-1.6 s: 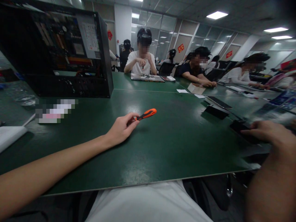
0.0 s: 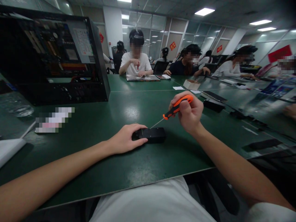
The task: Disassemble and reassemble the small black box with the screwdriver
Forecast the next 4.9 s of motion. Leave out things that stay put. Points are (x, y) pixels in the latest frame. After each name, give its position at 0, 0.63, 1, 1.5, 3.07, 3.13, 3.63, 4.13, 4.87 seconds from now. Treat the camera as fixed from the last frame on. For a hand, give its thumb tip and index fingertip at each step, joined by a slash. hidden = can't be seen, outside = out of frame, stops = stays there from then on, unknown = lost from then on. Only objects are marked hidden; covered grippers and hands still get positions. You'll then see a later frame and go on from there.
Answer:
orange and black screwdriver: (170, 114) (165, 117) (157, 115) (160, 114) (159, 116) (159, 119) (162, 118) (164, 119) (167, 112)
left hand: (147, 140)/(148, 130) (146, 141)/(148, 130) (147, 141)/(148, 130) (146, 141)/(148, 130) (157, 139)/(158, 131) (157, 139)/(157, 131) (158, 139)/(158, 130) (157, 137)/(158, 133) (156, 139)/(159, 131)
right hand: (180, 101)/(172, 103) (166, 106)/(163, 108) (150, 108)/(155, 109) (156, 107)/(159, 108) (158, 116)/(155, 121) (157, 115)/(156, 123) (170, 115)/(162, 123) (162, 123)/(168, 127) unknown

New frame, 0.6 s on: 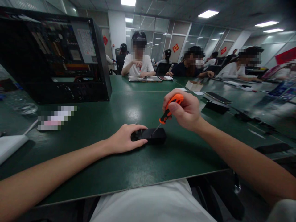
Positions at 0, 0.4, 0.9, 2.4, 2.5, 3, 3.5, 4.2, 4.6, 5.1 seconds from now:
orange and black screwdriver: (165, 117) (158, 115) (160, 113) (159, 115) (159, 118) (163, 117) (164, 119) (168, 112) (169, 109) (169, 108)
left hand: (146, 141)/(148, 131) (147, 142)/(149, 131) (146, 142)/(149, 130) (158, 140)/(158, 131) (157, 140)/(158, 132) (158, 139)/(159, 130) (158, 137)/(159, 133) (156, 139)/(159, 132) stops
right hand: (167, 104)/(164, 107) (150, 107)/(155, 108) (156, 106)/(160, 107) (158, 115)/(155, 121) (157, 114)/(156, 122) (170, 114)/(162, 123) (162, 122)/(168, 127) unknown

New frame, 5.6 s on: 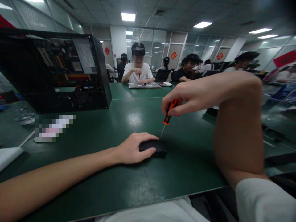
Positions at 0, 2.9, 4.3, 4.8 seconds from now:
orange and black screwdriver: (167, 119) hidden (168, 121) (173, 120)
small black box with green circuit board: (154, 149) (155, 148) (154, 147) (152, 141)
flat black box lid: (154, 145) (155, 144) (154, 143) (151, 137)
left hand: (156, 151)/(160, 141) (156, 151)/(159, 140) (155, 150)/(157, 140) (154, 142)/(153, 135)

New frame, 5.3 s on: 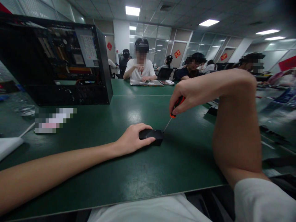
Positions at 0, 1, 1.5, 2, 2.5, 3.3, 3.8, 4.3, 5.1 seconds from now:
orange and black screwdriver: (173, 115) (166, 121) (164, 124) (162, 126) (162, 126) (177, 118) (178, 118) (167, 126) (160, 127)
right hand: (172, 116)/(170, 115) (159, 112)/(164, 122) (157, 113)/(162, 124) (157, 111)/(158, 123) (156, 115)/(163, 123) (176, 105)/(184, 112) (177, 106)/(185, 113) (163, 120)/(170, 123) (157, 120)/(164, 126)

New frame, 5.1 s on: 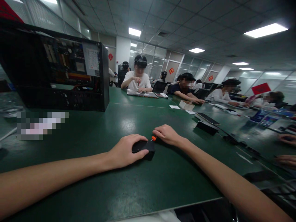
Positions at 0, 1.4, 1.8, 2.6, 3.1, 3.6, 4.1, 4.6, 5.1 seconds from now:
orange and black screwdriver: (154, 138) (153, 135) (153, 135) (152, 135) (152, 134) (150, 135) (153, 132) (149, 132) (145, 132)
small black box with green circuit board: (144, 149) (143, 146) (142, 146) (141, 144) (141, 144) (141, 144) (140, 143) stops
flat black box lid: (144, 146) (143, 141) (143, 141) (142, 140) (142, 139) (142, 140) (133, 128) (130, 129) (131, 132)
left hand: (147, 152)/(148, 143) (136, 149)/(138, 141) (137, 147)/(138, 138) (136, 146)/(138, 138) (137, 146)/(138, 136) (137, 146)/(138, 137) (131, 125)/(129, 134) (128, 131)/(128, 128) (129, 132)/(129, 133)
right hand: (151, 131)/(158, 138) (152, 137)/(153, 134) (153, 138)/(156, 136) (153, 138)/(150, 136) (153, 138)/(149, 136) (151, 139)/(147, 138) (153, 134)/(153, 133) (140, 151)/(137, 134) (138, 152)/(134, 136)

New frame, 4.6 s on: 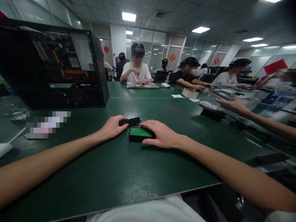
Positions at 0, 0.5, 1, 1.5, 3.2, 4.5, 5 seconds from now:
orange and black screwdriver: (150, 123) (146, 124) (140, 124) stops
flat black box lid: (130, 122) (131, 125) (129, 129) stops
left hand: (129, 124)/(129, 121) (131, 125)/(130, 126) (48, 109)/(61, 102) (40, 116)/(56, 107) (51, 117)/(53, 114) (43, 121)/(49, 117) unknown

